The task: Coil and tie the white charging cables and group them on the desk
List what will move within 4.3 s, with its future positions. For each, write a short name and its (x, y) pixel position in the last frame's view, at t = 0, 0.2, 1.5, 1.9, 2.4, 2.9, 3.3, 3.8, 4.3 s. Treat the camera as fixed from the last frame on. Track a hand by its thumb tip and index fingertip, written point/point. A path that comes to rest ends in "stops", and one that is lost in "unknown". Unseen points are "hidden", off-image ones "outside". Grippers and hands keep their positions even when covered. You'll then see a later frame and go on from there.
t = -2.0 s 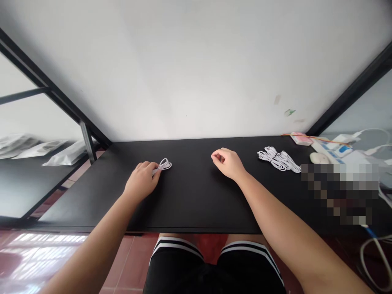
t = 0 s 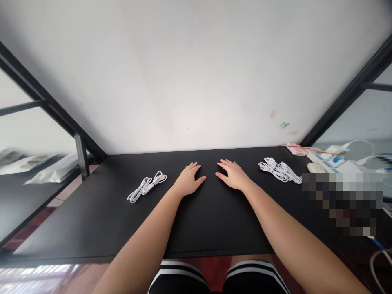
coiled white charging cable: (269, 165) (269, 165) hidden (264, 161) (270, 160) (265, 160) (240, 156) (213, 172) (208, 170)
black twist tie: hidden hidden hidden hidden hidden hidden (240, 156) (213, 172) (211, 171)
left hand: (205, 177)/(201, 166) (205, 178)/(201, 166) (204, 178)/(201, 167) (204, 178)/(201, 167) (204, 178)/(201, 168) (204, 178)/(201, 168) (207, 176)/(205, 167) (213, 173)/(212, 170) (212, 171)/(211, 168)
right hand: (217, 173)/(217, 164) (227, 169)/(228, 160) (257, 163)/(257, 157) (263, 164)/(260, 154) (268, 165)/(266, 155) (272, 153)/(268, 145) (248, 150)/(253, 145) (220, 163)/(221, 157) (212, 172)/(210, 172)

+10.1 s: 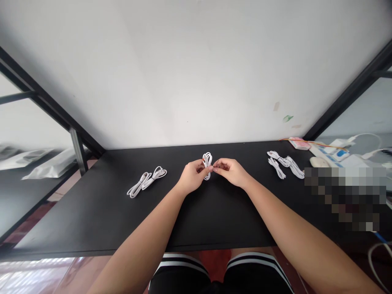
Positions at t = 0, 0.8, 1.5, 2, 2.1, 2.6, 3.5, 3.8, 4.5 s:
black twist tie: (212, 167) (213, 168) (210, 166) (211, 165) (211, 165) (211, 164) (211, 162) (212, 163) (217, 158)
right hand: (213, 169)/(214, 170) (215, 170)/(214, 170) (212, 168)/(212, 170) (213, 164)/(211, 168) (214, 162)/(211, 166) (214, 168)/(211, 160) (215, 166)/(213, 159) (214, 167)/(212, 164) (218, 160)/(218, 156)

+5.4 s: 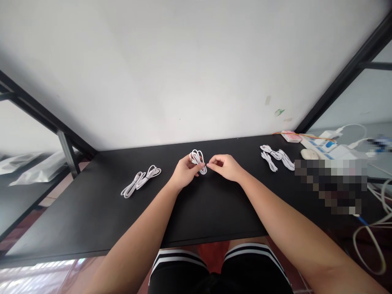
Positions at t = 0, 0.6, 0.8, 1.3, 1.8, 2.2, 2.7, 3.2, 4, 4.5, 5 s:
coiled white charging cable: (198, 162) (191, 157) (184, 155) (197, 163) (201, 166) (202, 167) (201, 167) (203, 167) (204, 169) stops
left hand: (205, 164)/(202, 161) (194, 152)/(194, 156) (186, 148)/(187, 153) (198, 155)/(200, 164) (206, 161)/(203, 160) (207, 163)/(202, 164) (210, 169)/(203, 164) (208, 165)/(205, 165) (208, 165)/(208, 167) stops
right hand: (208, 166)/(210, 169) (209, 172)/(212, 174) (211, 169)/(213, 172) (208, 161)/(208, 161) (205, 166)/(212, 168) (206, 165)/(215, 168) (206, 164)/(210, 170) (210, 160)/(210, 167) (209, 164)/(208, 164) (209, 165)/(210, 164) (208, 166)/(210, 161)

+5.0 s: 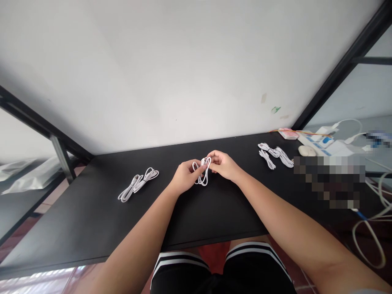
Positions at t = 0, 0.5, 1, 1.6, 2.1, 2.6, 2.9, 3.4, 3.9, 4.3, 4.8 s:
coiled white charging cable: (202, 171) (203, 171) (203, 172) (211, 175) (207, 173) (203, 172) (202, 172) (203, 177) (204, 179) stops
left hand: (206, 167)/(205, 170) (206, 167)/(206, 169) (207, 168)/(206, 171) (209, 170)/(209, 172) (206, 166)/(204, 169) (203, 164)/(201, 166) (203, 162)/(200, 163) (206, 166)/(206, 165) stops
right hand: (206, 166)/(207, 161) (206, 163)/(207, 162) (207, 162)/(207, 162) (211, 162)/(208, 166) (207, 161)/(208, 167) (208, 161)/(210, 168) (206, 161)/(207, 168) (205, 165)/(208, 170) (203, 165)/(207, 172) stops

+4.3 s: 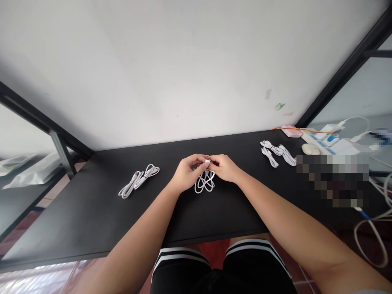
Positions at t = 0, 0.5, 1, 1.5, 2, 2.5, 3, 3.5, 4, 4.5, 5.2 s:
right hand: (205, 163)/(209, 170) (206, 165)/(206, 170) (207, 167)/(207, 172) (207, 167)/(208, 172) (206, 170)/(209, 173) (208, 171)/(210, 173) (208, 171)/(211, 174) (208, 170)/(212, 174) (207, 171)/(211, 174) (206, 175)/(209, 175) (205, 175)/(208, 174)

